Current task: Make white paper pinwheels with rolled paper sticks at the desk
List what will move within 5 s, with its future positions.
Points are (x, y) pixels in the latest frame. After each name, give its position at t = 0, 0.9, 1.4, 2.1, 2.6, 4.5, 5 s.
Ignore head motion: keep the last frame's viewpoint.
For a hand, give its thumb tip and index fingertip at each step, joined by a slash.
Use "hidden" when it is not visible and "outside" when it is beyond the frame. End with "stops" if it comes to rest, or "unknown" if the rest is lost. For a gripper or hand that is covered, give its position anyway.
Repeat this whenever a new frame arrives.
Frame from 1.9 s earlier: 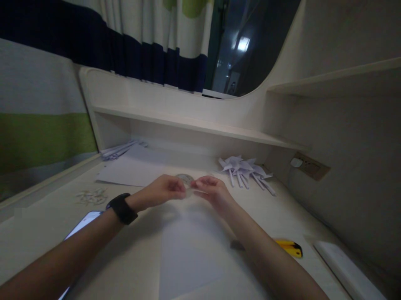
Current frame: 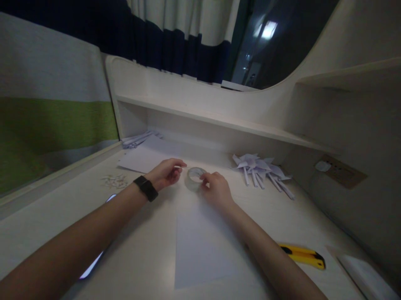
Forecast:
left hand: (187, 166)/(179, 165) (175, 160)/(172, 164) (174, 163)/(171, 165) (188, 181)/(189, 177) unknown
right hand: (205, 186)/(199, 180) (206, 182)/(196, 169) (210, 183)/(205, 168) (209, 190)/(207, 180) (214, 184)/(205, 175) (208, 188)/(205, 179) (212, 182)/(209, 180)

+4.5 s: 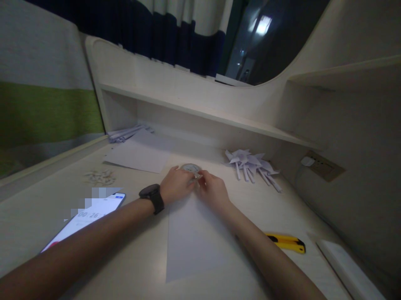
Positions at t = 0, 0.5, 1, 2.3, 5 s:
left hand: (197, 183)/(197, 183) (194, 184)/(195, 184) (191, 184)/(199, 179) (195, 177)/(194, 174) (190, 185)/(191, 179)
right hand: (200, 183)/(198, 174) (204, 177)/(202, 175) (207, 182)/(201, 182) (207, 171)/(203, 171) (198, 179)/(191, 178)

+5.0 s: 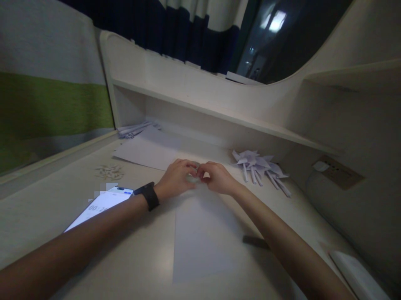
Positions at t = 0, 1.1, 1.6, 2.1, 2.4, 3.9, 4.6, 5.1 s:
left hand: (198, 184)/(199, 178) (209, 183)/(210, 182) (207, 184)/(210, 185) (204, 182)/(210, 179) (203, 183)/(209, 180) (193, 187)/(197, 180) (194, 183)/(198, 178) unknown
right hand: (206, 179)/(199, 178) (221, 189)/(215, 190) (224, 189)/(220, 191) (223, 188)/(217, 190) (222, 186)/(217, 189) (201, 185)/(187, 178) (202, 183)/(190, 178) (204, 183)/(192, 170)

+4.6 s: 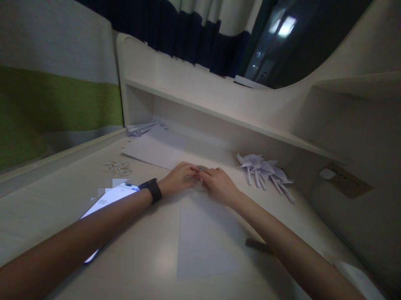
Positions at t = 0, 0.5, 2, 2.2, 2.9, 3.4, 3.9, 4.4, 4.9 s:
clear tape roll: (199, 176) (199, 177) (206, 171) stops
white paper strip: (205, 217) (205, 217) (205, 217) (205, 217) (215, 205) (214, 207) (217, 205) (218, 208) (216, 210)
right hand: (207, 184)/(195, 178) (209, 184)/(197, 170) (243, 219)/(240, 213) (235, 213)/(236, 214) (238, 211)/(238, 214) (246, 211)/(244, 211) (245, 211)/(243, 210) (245, 215)/(237, 203) (246, 211)/(236, 207)

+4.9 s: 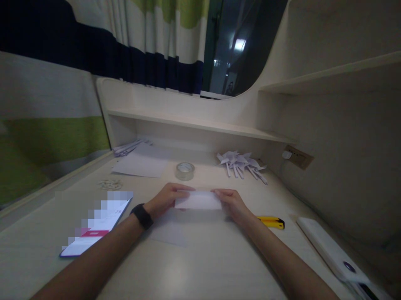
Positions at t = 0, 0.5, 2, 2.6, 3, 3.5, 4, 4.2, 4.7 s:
white paper strip: (198, 200) (196, 205) (194, 212) (195, 206) (195, 201) (195, 205) (195, 206) (194, 218) (189, 224)
left hand: (192, 195)/(195, 192) (193, 199)/(193, 200) (196, 203)/(192, 210) (193, 200)/(194, 198) (192, 195)/(195, 193) (192, 193)/(196, 197) (194, 199)/(196, 197) (196, 199)/(199, 206) (199, 213)/(196, 220)
right hand: (216, 192)/(211, 193) (211, 197)/(208, 198) (207, 203)/(206, 205) (208, 199)/(207, 201) (211, 195)/(207, 194) (210, 199)/(208, 195) (209, 199)/(207, 198) (208, 205)/(205, 203) (204, 209)/(201, 208)

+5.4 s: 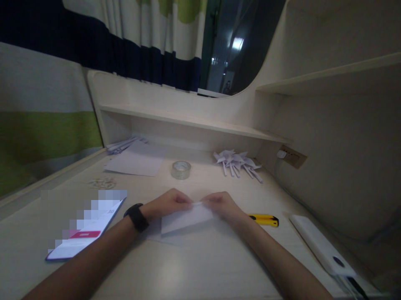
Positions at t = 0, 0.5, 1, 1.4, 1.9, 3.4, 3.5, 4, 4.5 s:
white paper strip: (187, 217) (189, 213) (189, 208) (190, 204) (192, 201) stops
left hand: (193, 207)/(194, 211) (192, 202)/(191, 206) (191, 200)/(191, 200) (189, 197)/(191, 195) (187, 195)/(193, 189) (190, 197)/(195, 193) (190, 198)/(195, 194) (189, 198)/(193, 194) (191, 196)/(193, 196)
right hand: (204, 204)/(201, 203) (206, 202)/(202, 200) (205, 200)/(203, 198) (207, 198)/(204, 196) (209, 197)/(205, 193) (210, 196)/(205, 193) (210, 197)/(205, 193) (211, 195)/(205, 193) (210, 198)/(206, 193)

